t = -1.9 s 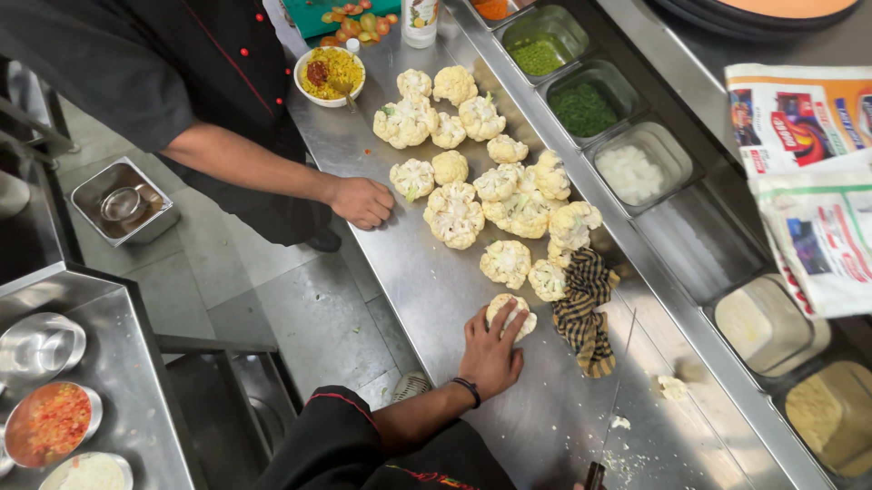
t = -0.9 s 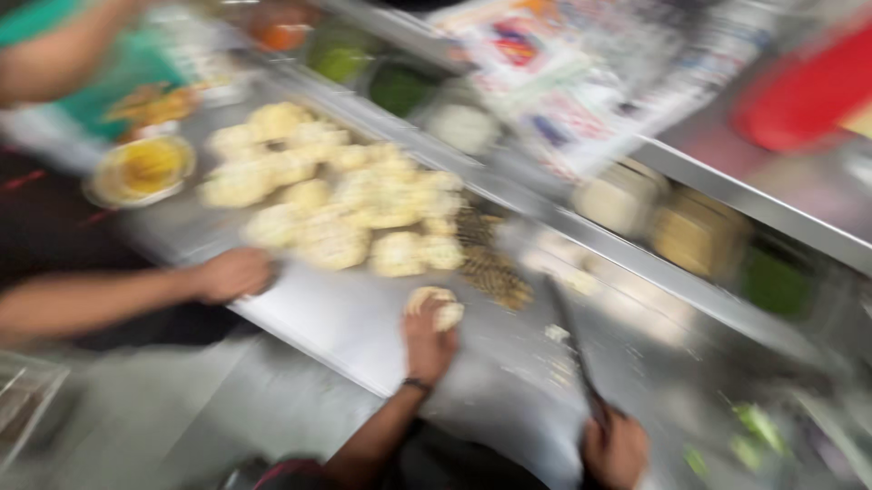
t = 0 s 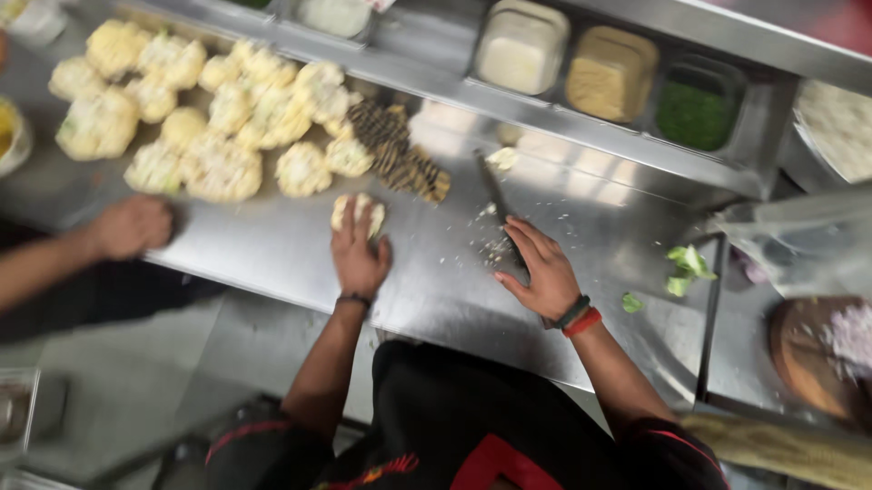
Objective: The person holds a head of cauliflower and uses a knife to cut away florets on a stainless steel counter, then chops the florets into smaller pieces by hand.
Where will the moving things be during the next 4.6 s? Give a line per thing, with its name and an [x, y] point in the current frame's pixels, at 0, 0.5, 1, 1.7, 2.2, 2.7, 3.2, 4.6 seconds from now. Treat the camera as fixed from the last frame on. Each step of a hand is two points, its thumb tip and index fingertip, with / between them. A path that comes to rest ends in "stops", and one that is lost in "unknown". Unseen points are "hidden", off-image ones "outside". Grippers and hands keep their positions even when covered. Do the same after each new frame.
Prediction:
small cauliflower head: [358, 215] [380, 194] stops
long knife: [500, 211] [514, 209] [514, 209] [514, 209] [514, 209] [528, 240] [558, 225] [576, 272]
left hand: [383, 236]/[369, 203] [379, 270]/[364, 248] [404, 351]/[395, 342] [423, 392]/[417, 396] [502, 396]/[508, 391] [449, 312]/[410, 278] [500, 220]/[492, 189] [520, 181]/[531, 173]
right hand: [497, 277]/[508, 227] [388, 321]/[365, 291] [409, 339]/[392, 342] [784, 311]/[741, 277] [586, 318]/[582, 304] [555, 298]/[558, 279] [577, 300]/[585, 285] [565, 353]/[577, 350]

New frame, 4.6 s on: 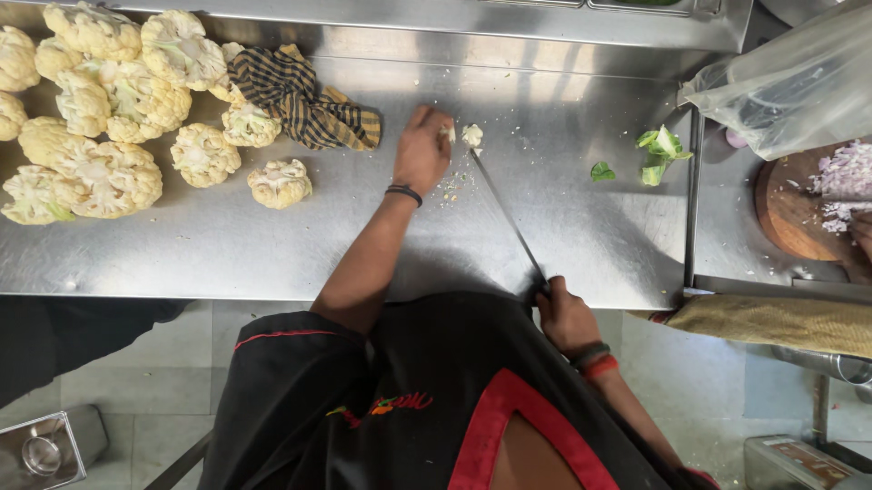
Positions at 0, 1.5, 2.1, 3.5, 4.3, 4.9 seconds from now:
small cauliflower head: [279, 182] [279, 182] [331, 201] [356, 212] [353, 210] [365, 219]
long knife: [511, 225] [516, 196] [422, 231] [433, 240] [424, 239] [420, 164]
checked yellow and black cloth: [302, 99] [218, 275] [197, 261] stops
left hand: [440, 136]/[448, 123] [188, 262]/[160, 238] [339, 216]/[304, 179] [357, 224]/[344, 196] [357, 223]/[341, 193] [374, 234]/[354, 195]
right hand: [537, 296]/[549, 288] [544, 256]/[555, 257] [484, 274]/[492, 253] [501, 293]/[512, 284] [490, 294]/[507, 282] [463, 258]/[483, 241]

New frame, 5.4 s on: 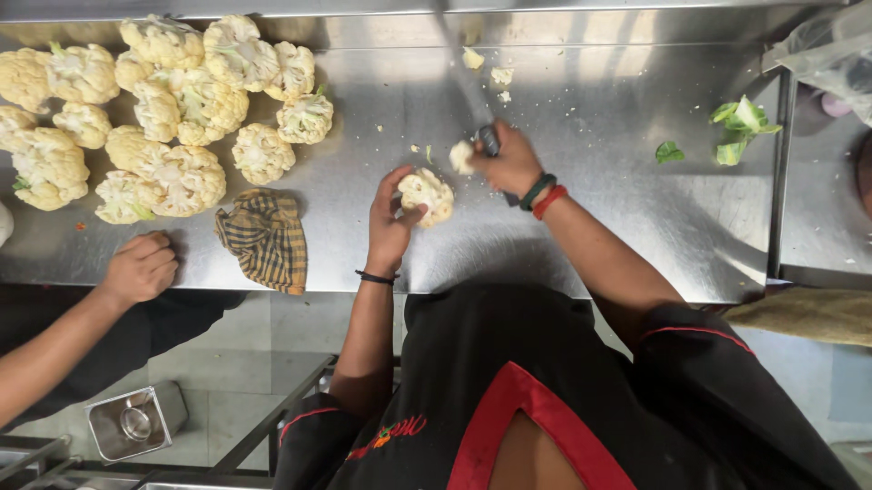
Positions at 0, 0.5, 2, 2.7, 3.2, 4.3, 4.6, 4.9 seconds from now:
small cauliflower head: [425, 197] [418, 187] [400, 173] [400, 167] [394, 169] [471, 197] [468, 195] [453, 169]
long knife: [466, 84] [461, 170] [485, 213] [482, 212] [470, 213] [476, 84] [500, 57] [485, 91]
cauliflower floret: [462, 157] [486, 70] stops
cauliflower floret: hidden hidden hidden hidden hidden hidden [505, 168] [571, 46]
left hand: [427, 208]/[411, 168] [427, 196]/[394, 178] [408, 188]/[386, 150] [407, 179]/[387, 141] [398, 182]/[383, 143] [475, 211]/[463, 170] [468, 206]/[455, 164] [447, 180]/[443, 157]
right hand: [469, 159]/[482, 146] [504, 228]/[511, 229] [549, 259]/[563, 247] [536, 260]/[551, 250] [528, 262]/[547, 248] [477, 174]/[494, 160] [504, 158]/[520, 142] [515, 174]/[530, 178]

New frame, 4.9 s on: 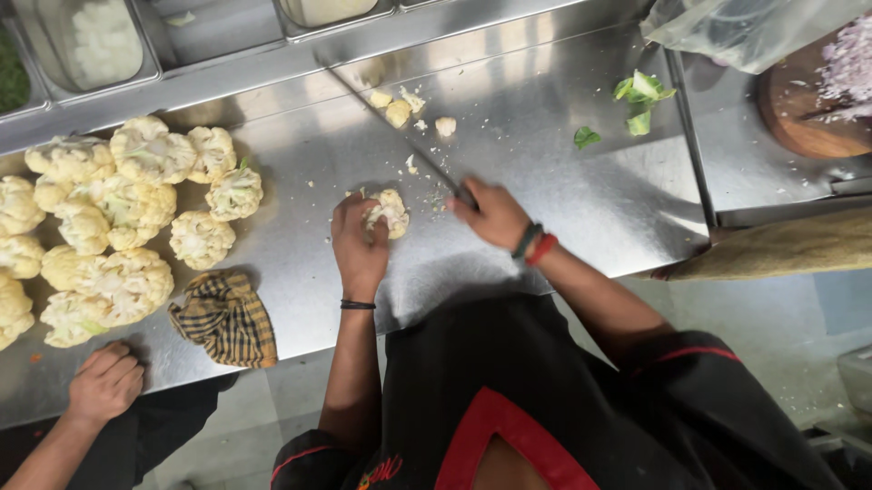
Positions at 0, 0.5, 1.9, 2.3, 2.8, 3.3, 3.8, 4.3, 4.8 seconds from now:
small cauliflower head: [386, 214] [382, 207] [407, 217] [413, 217] [413, 223] [412, 223] [412, 225] [409, 221] [396, 227]
long knife: [398, 133] [430, 214] [405, 89] [432, 168] [427, 217] [407, 209] [420, 209] [383, 115] [375, 200]
cauliflower floret: hidden hidden [425, 164] [414, 128] stops
cauliflower floret: hidden hidden hidden hidden hidden hidden hidden [422, 193] [358, 115]
left hand: [387, 222]/[376, 203] [386, 214]/[377, 197] [409, 225]/[390, 212] [413, 230]/[401, 211] [421, 238]/[409, 213] [422, 238]/[407, 214] [423, 241]/[408, 217] [411, 243]/[402, 217] [402, 239]/[385, 219]
right hand: [448, 201]/[464, 200] [460, 249]/[470, 236] [431, 161]/[447, 150] [479, 230]/[488, 234] [478, 271]/[490, 268] [444, 255]/[457, 243] [449, 248]/[462, 238] [423, 201]/[435, 180] [438, 240]/[452, 233]

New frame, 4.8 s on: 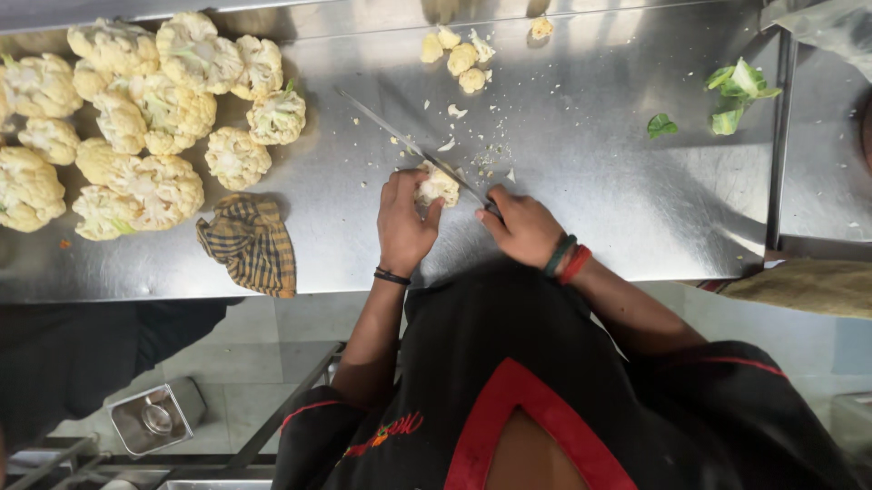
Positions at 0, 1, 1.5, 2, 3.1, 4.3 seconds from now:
small cauliflower head: [437, 186] [438, 179] [440, 184] [440, 190] [443, 184] [456, 183]
long knife: [420, 154] [421, 157] [443, 54] [429, 148] [436, 134] [458, 171]
cauliflower floret: hidden hidden [468, 168] [525, 67] stops
left hand: [441, 201]/[428, 176] [438, 196]/[427, 172] [435, 205]/[434, 174] [444, 205]/[437, 188] [451, 205]/[429, 171] [465, 196]/[451, 168]
right hand: [479, 209]/[494, 204] [464, 208]/[478, 201] [465, 160]/[478, 140] [478, 216]/[488, 220] [486, 214]/[493, 210] [498, 240]/[513, 240]

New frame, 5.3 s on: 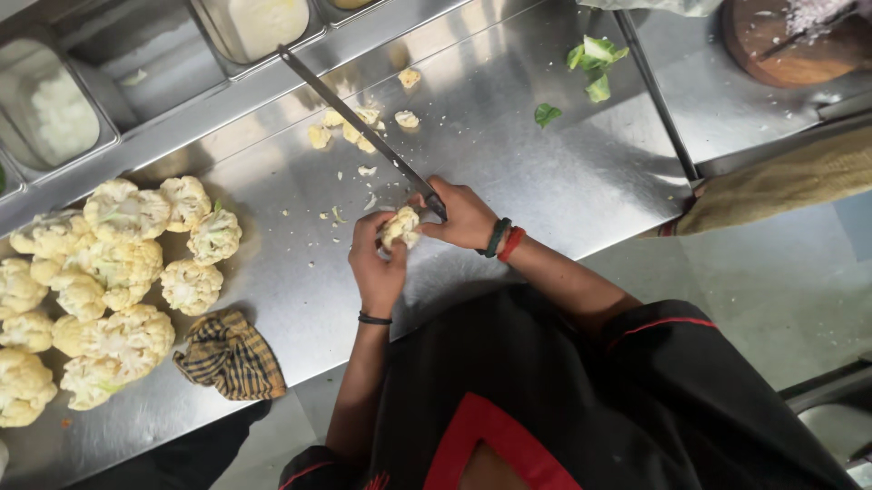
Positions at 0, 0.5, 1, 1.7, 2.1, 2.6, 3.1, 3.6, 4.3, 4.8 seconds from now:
small cauliflower head: [399, 227] [413, 237] [406, 235] [418, 206] [421, 203] [324, 158] [404, 166] [393, 170] [398, 183] [382, 202]
long knife: [362, 132] [382, 128] [427, 114] [495, 166] [494, 160] [538, 135] [513, 129] [485, 176] [485, 176] [447, 168]
cauliflower floret: hidden hidden [436, 206] [378, 115] stops
left hand: [399, 238]/[392, 213] [412, 226]/[414, 216] [393, 215]/[397, 212] [440, 213]/[409, 192] [432, 208]/[409, 190] [322, 161]/[309, 141] [423, 177]/[398, 143] [414, 178]/[386, 144] [420, 197]/[388, 162] [383, 192]/[379, 174]
right hand: [418, 227]/[422, 201] [423, 232]/[433, 210] [428, 212]/[449, 191] [508, 222]/[523, 214] [519, 220]/[521, 231] [551, 210]/[562, 215] [526, 205]/[538, 201] [548, 181]/[573, 150] [600, 217]/[680, 132] [465, 249]/[468, 220]

